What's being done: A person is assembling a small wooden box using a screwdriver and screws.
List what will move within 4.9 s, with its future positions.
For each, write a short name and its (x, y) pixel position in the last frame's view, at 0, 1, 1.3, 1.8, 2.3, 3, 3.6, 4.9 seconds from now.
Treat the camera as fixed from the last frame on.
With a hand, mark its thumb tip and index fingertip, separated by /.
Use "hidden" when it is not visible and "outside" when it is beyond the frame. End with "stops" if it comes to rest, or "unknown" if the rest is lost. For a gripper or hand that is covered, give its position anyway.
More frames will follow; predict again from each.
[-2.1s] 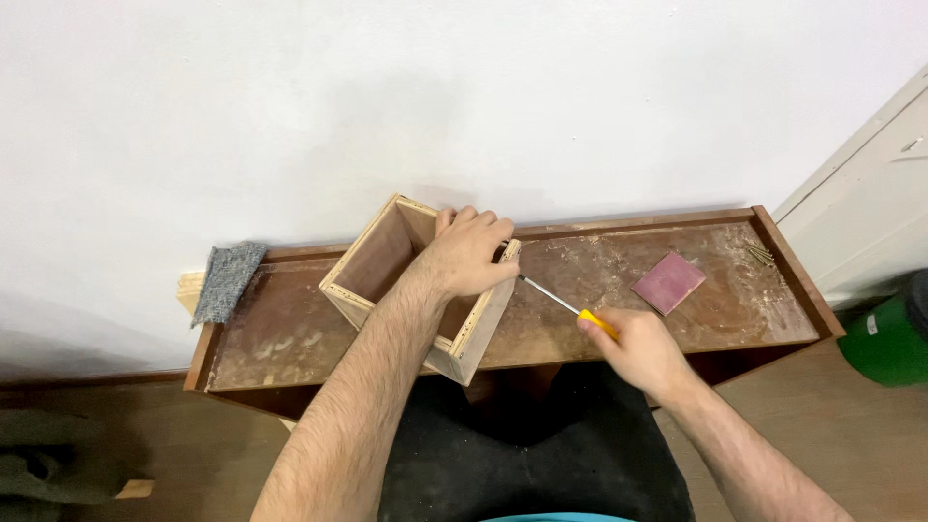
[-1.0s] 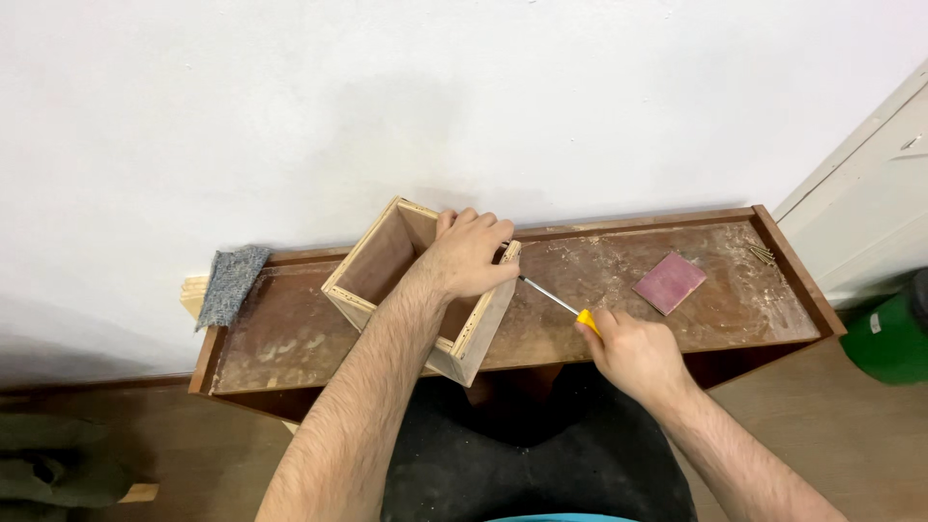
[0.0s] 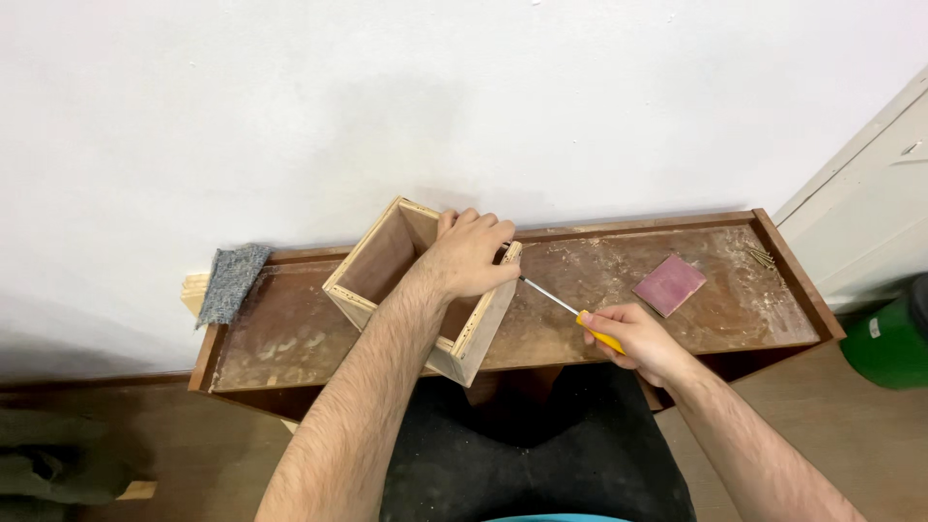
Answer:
yellow-handled screwdriver: (577, 315) (578, 311) (579, 309) (593, 308) (588, 298) stops
left hand: (525, 266)/(504, 251) (530, 269)/(503, 254) (528, 268)/(502, 253) (526, 269)/(501, 253) (523, 265)/(501, 249) (514, 261)/(500, 252) (514, 262)/(499, 254) (454, 351)/(445, 330)
right hand: (581, 315)/(587, 339) (583, 327)/(600, 327) (583, 326)/(602, 323) (602, 326)/(612, 313) (625, 311)/(635, 294) (767, 262)/(752, 260) (708, 236)/(697, 225) (498, 343)/(491, 334)

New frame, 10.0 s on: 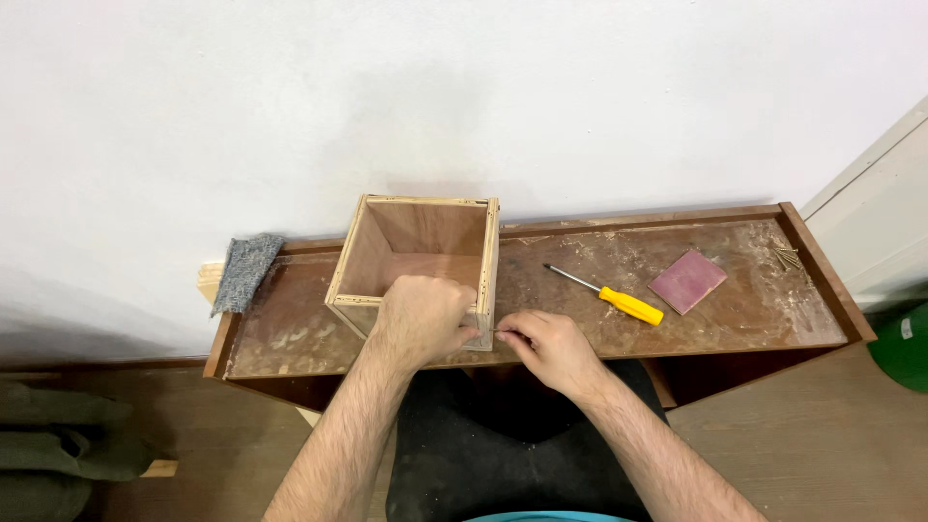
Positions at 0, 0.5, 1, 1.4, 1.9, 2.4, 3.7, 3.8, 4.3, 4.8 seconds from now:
yellow-handled screwdriver: (603, 293) (603, 293) (603, 293) (603, 293) (603, 293) (604, 289) (582, 338) stops
right hand: (501, 335)/(496, 327) (496, 334)/(498, 325) (497, 333)/(497, 327) (501, 336)/(498, 328) (548, 313)/(553, 294) (620, 309)/(625, 289) (604, 354)/(602, 331) (602, 355)/(601, 332) (622, 365)/(632, 342) (630, 342)/(618, 335)

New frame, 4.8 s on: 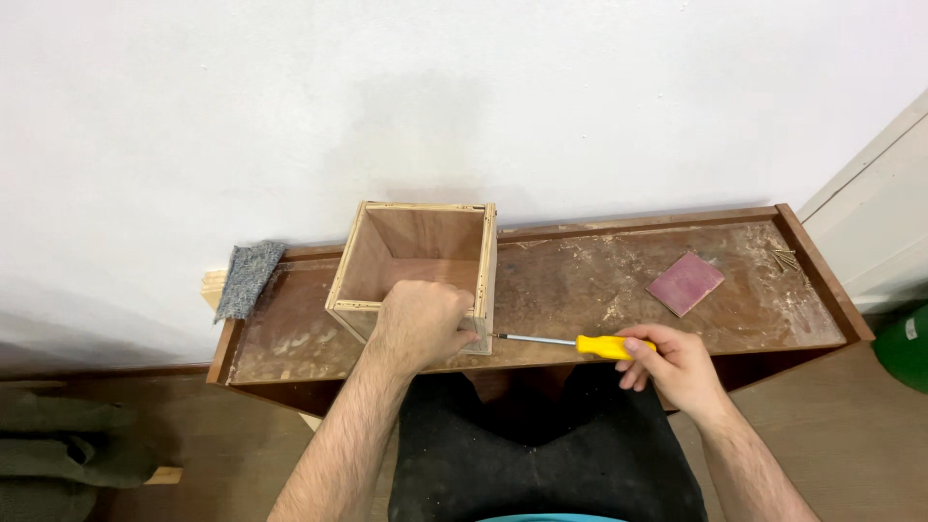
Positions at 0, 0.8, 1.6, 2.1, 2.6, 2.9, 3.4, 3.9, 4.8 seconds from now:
right hand: (629, 343)/(618, 337) (629, 348)/(616, 358) (629, 353)/(617, 350) (631, 354)/(625, 365) (630, 369)/(626, 342) (633, 352)/(627, 376) (622, 376)/(621, 344) (624, 358)/(610, 362) (609, 382)/(613, 350)

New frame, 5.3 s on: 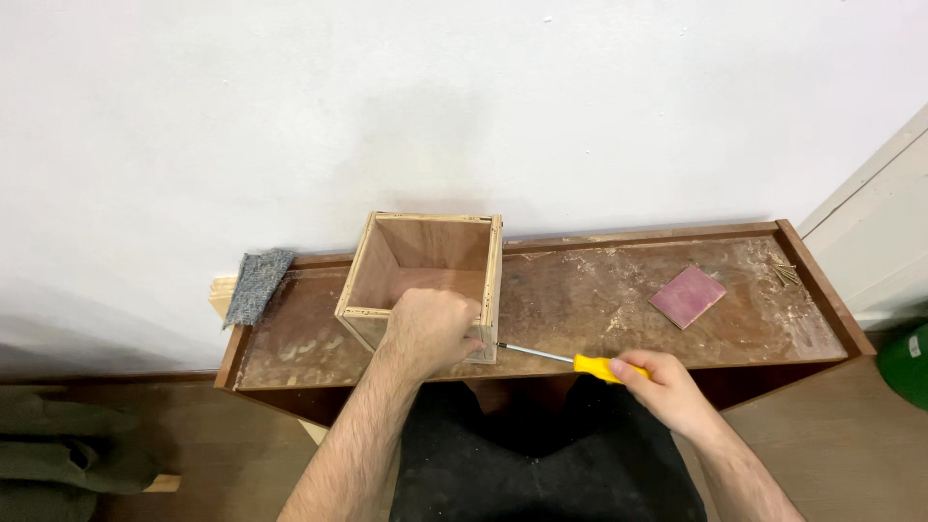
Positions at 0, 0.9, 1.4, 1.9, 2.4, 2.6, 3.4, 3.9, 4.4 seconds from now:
right hand: (612, 363)/(613, 385) (608, 380)/(611, 356) (614, 381)/(615, 363) (610, 363)/(595, 391) (609, 364)/(603, 361) (605, 359)/(600, 376) (590, 374)/(594, 355) (583, 355)/(588, 381) (580, 368)/(582, 370)

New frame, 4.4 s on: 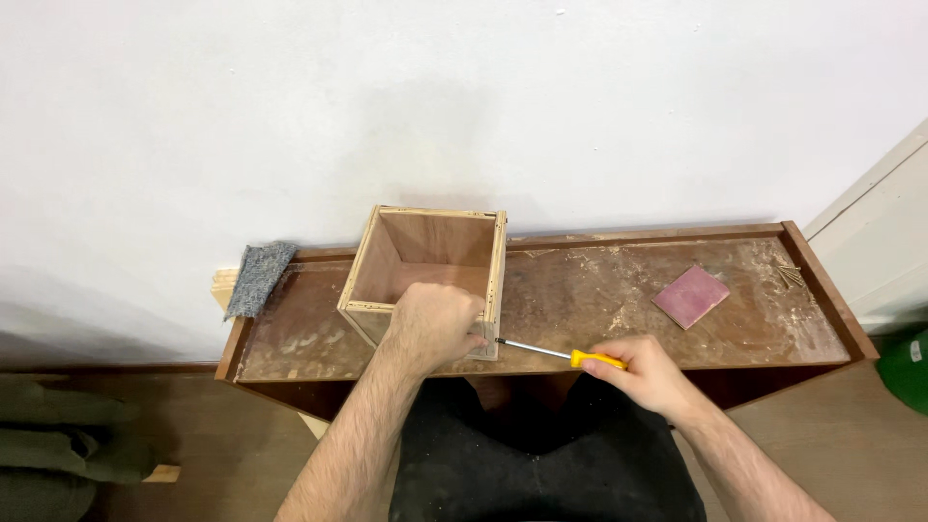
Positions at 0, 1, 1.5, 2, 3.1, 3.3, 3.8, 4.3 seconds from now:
yellow-handled screwdriver: (573, 357) (576, 356) (576, 358) (574, 357) (599, 316) (596, 312) (630, 309) (630, 309)
right hand: (584, 367)/(585, 368) (580, 379)/(584, 361) (573, 361)/(591, 389) (574, 371)/(591, 386) (617, 350)/(619, 321) (624, 344)/(622, 320) (764, 280)/(796, 275) (785, 284)/(803, 292)

